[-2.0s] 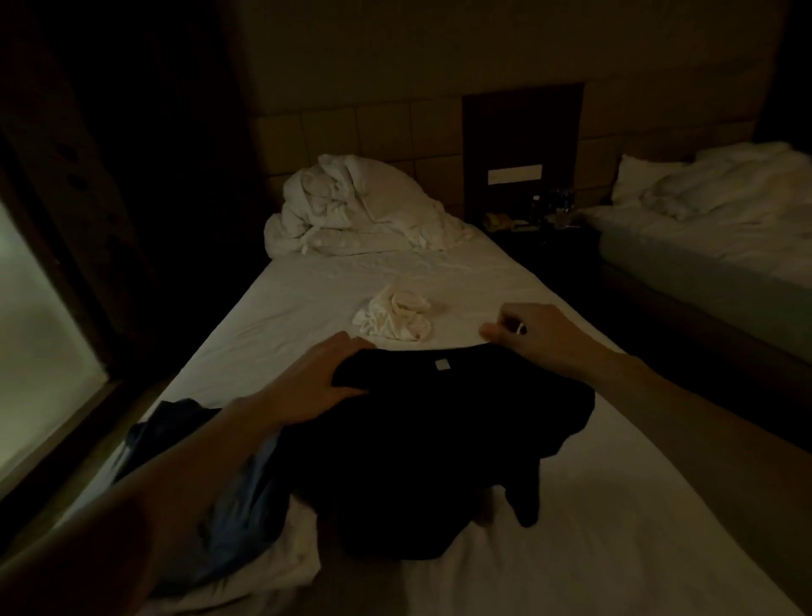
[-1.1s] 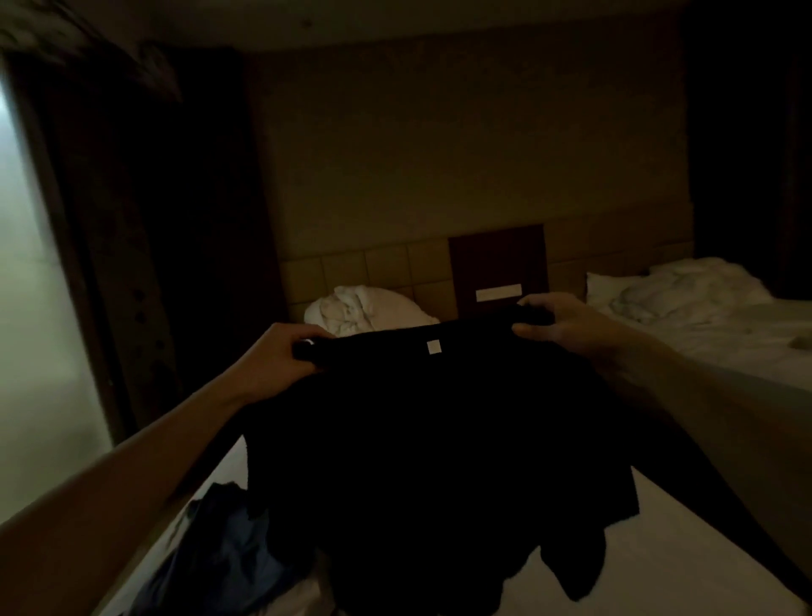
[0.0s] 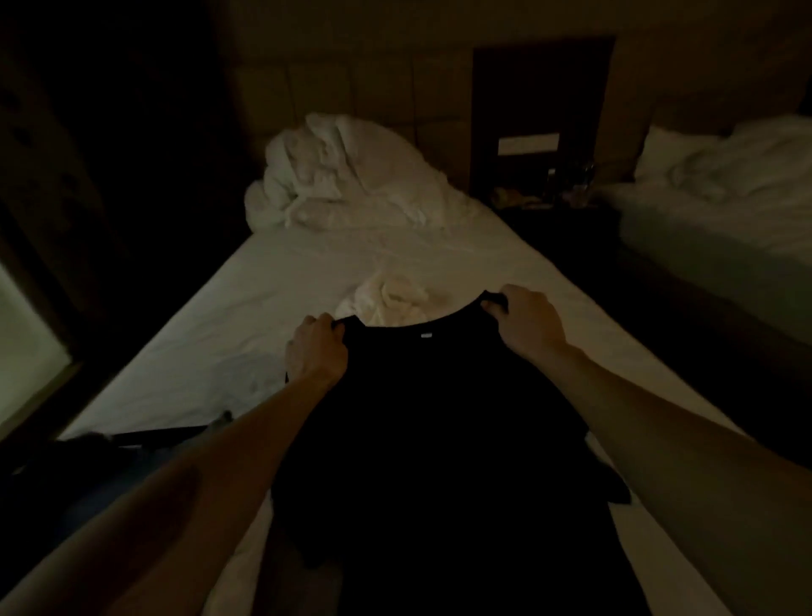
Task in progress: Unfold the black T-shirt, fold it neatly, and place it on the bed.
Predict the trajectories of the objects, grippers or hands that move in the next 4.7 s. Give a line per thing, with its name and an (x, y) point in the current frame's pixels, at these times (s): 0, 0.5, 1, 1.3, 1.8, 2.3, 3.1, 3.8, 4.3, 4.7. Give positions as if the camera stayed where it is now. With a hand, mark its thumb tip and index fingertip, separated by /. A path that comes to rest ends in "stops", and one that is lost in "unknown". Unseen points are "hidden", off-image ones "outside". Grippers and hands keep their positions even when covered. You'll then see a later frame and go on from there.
black T-shirt: (450, 476) (443, 513) (465, 530) (475, 527) (474, 536) outside outside outside outside outside
left hand: (332, 322)/(331, 334) (360, 384)/(351, 379) (327, 449)/(319, 446) (365, 380)/(361, 388) (422, 438)/(414, 424) (420, 589)/(376, 505) outside outside outside outside
right hand: (488, 294)/(501, 309) (467, 374)/(483, 379) (564, 429)/(580, 441) (559, 411)/(574, 424) (535, 386)/(536, 376) (479, 496)/(474, 471) outside outside outside outside

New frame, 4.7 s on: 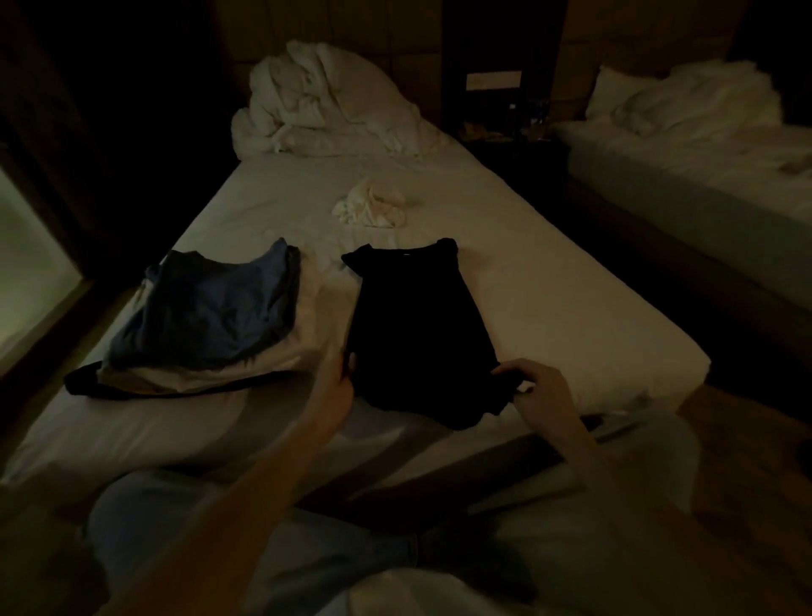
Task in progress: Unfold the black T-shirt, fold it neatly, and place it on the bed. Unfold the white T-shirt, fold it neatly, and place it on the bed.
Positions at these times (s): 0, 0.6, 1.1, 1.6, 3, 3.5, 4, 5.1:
black T-shirt: (421, 337) (422, 320) (423, 362) (417, 337) (235, 299) (272, 367) (269, 371) (186, 347)
left hand: (355, 368)/(360, 352) (349, 234)/(359, 239) (350, 250)/(347, 255) (349, 234)/(352, 245) (32, 128)/(41, 142) (157, 239)/(159, 245) (164, 248)/(153, 247) (365, 229)/(356, 216)
right hand: (507, 397)/(491, 378) (476, 232)/(470, 233) (441, 238)/(446, 242) (439, 229)/(442, 230) (280, 150)/(275, 153) (297, 229)/(297, 235) (305, 238)/(307, 244) (393, 221)/(396, 210)

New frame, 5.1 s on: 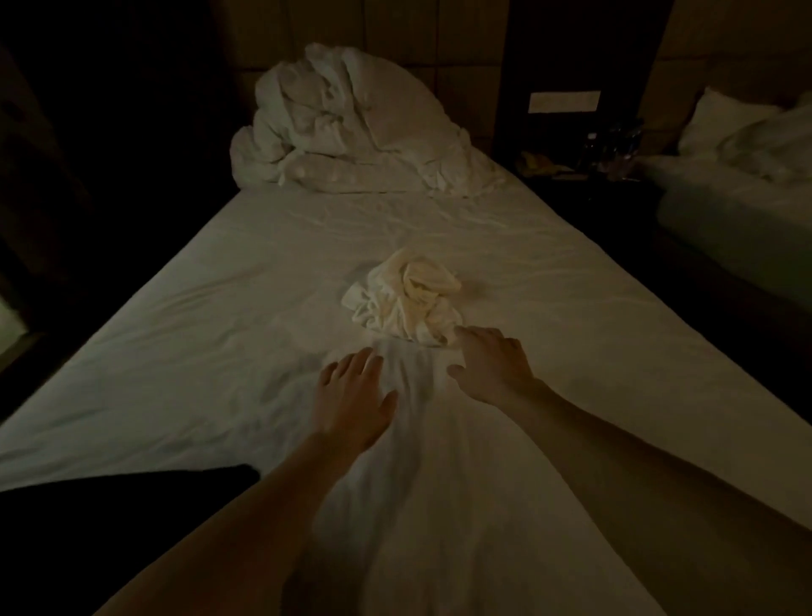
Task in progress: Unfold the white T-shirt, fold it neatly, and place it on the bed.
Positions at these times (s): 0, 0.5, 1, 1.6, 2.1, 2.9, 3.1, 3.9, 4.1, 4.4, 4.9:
white T-shirt: (406, 298) (406, 298) (439, 440) (458, 567) outside (415, 589) (460, 598) outside outside outside outside
left hand: (398, 385)/(381, 351) (397, 368)/(381, 327) outside/(473, 590) outside outside outside (318, 604)/(323, 564) (366, 513)/(393, 514) outside/(414, 510) outside/(357, 574) (455, 544)/(482, 511)
right hand: (450, 362)/(457, 335) (419, 343)/(413, 325) outside outside outside (471, 564)/(493, 556) (626, 556)/(632, 543) (433, 536)/(453, 525) (484, 580)/(561, 550) (706, 526)/outside outside/(729, 446)

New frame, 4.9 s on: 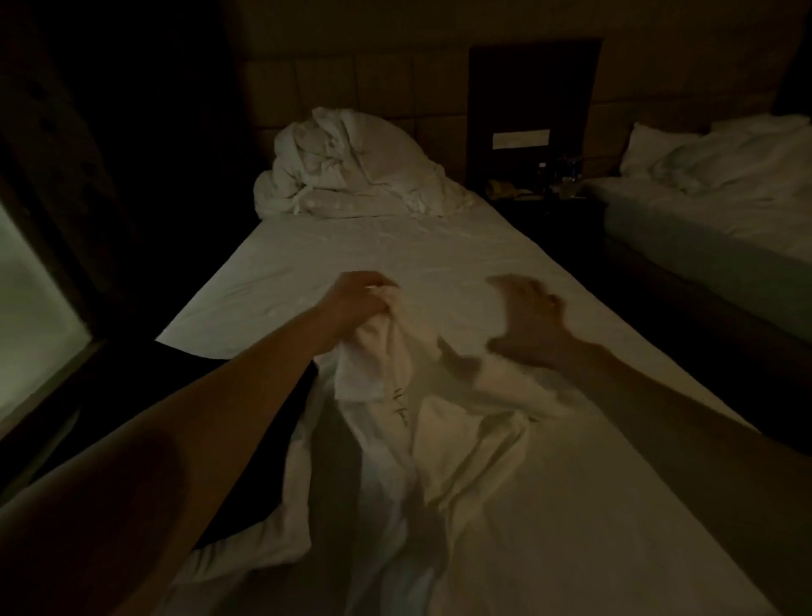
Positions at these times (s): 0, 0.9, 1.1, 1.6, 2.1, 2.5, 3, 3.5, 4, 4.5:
white T-shirt: (431, 425) (494, 424) (501, 431) (440, 445) (483, 388) (523, 349) (639, 330) (528, 364) (458, 389) (438, 437)
left hand: (387, 306)/(396, 295) (456, 469)/(445, 457) (448, 435)/(447, 444) (420, 317)/(426, 325) (388, 378)/(383, 379) (248, 124)/(267, 138) unknown
right hand: (493, 340)/(495, 283) (513, 264)/(490, 282) (543, 270)/(507, 290) (414, 353)/(412, 328) (526, 185)/(552, 200) (695, 92)/(697, 129) unknown

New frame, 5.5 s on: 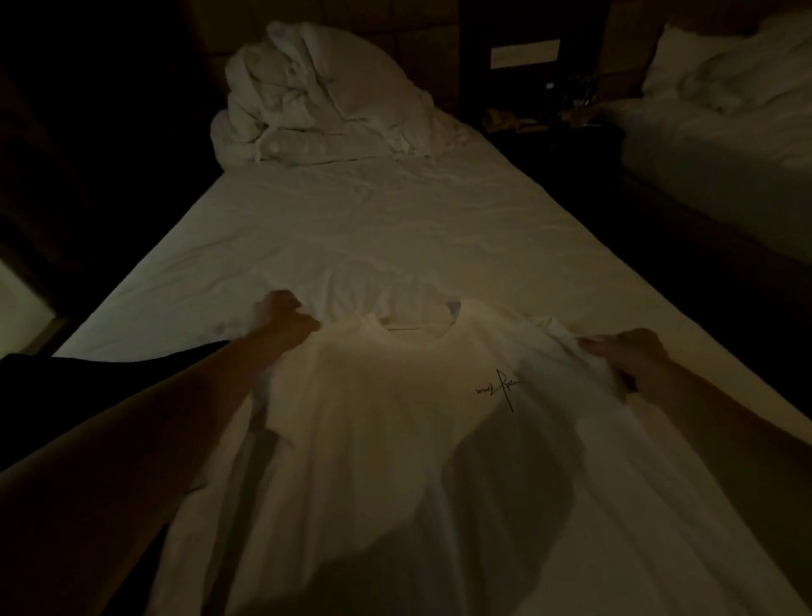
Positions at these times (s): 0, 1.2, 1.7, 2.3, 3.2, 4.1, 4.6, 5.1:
white T-shirt: (438, 464) (426, 510) (427, 591) outside outside outside (394, 523) (408, 407)
left hand: (317, 324)/(297, 309) (373, 438)/(361, 393) (315, 600)/(271, 558) outside outside outside (249, 475)/(284, 497) (321, 325)/(317, 329)
right hand: (575, 343)/(603, 360) (438, 395)/(436, 394) (516, 596)/(510, 532) outside outside outside (572, 453)/(576, 483) (510, 258)/(506, 285)

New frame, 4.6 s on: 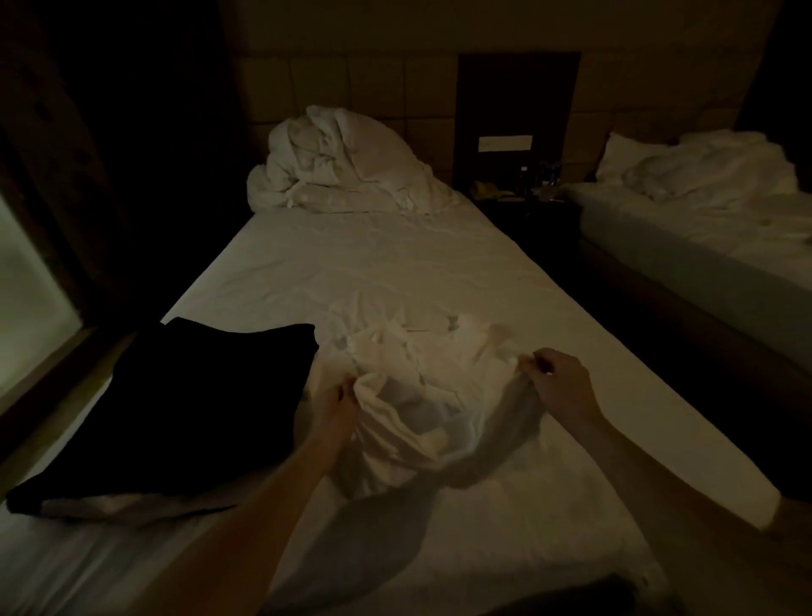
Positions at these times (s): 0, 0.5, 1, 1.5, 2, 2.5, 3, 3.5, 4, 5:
white T-shirt: (431, 400) (427, 367) (420, 387) (435, 350) (443, 344) (386, 386) (131, 385) (218, 410) (230, 421) (221, 418)
left hand: (352, 376)/(367, 394) (374, 314)/(367, 319) (378, 326)/(359, 323) (376, 300)/(367, 315) (348, 271)/(351, 297) (227, 231)/(227, 238) outside (148, 314)/(144, 342) (159, 327)/(148, 333) (191, 376)/(185, 344)
right hand: (522, 361)/(524, 376) (493, 280)/(490, 298) (471, 323)/(481, 320) (475, 299)/(483, 297) (506, 258)/(515, 244) (484, 222)/(493, 218) (268, 233)/(294, 229) (304, 309)/(311, 324) (298, 328)/(319, 336) (246, 378)/(260, 347)

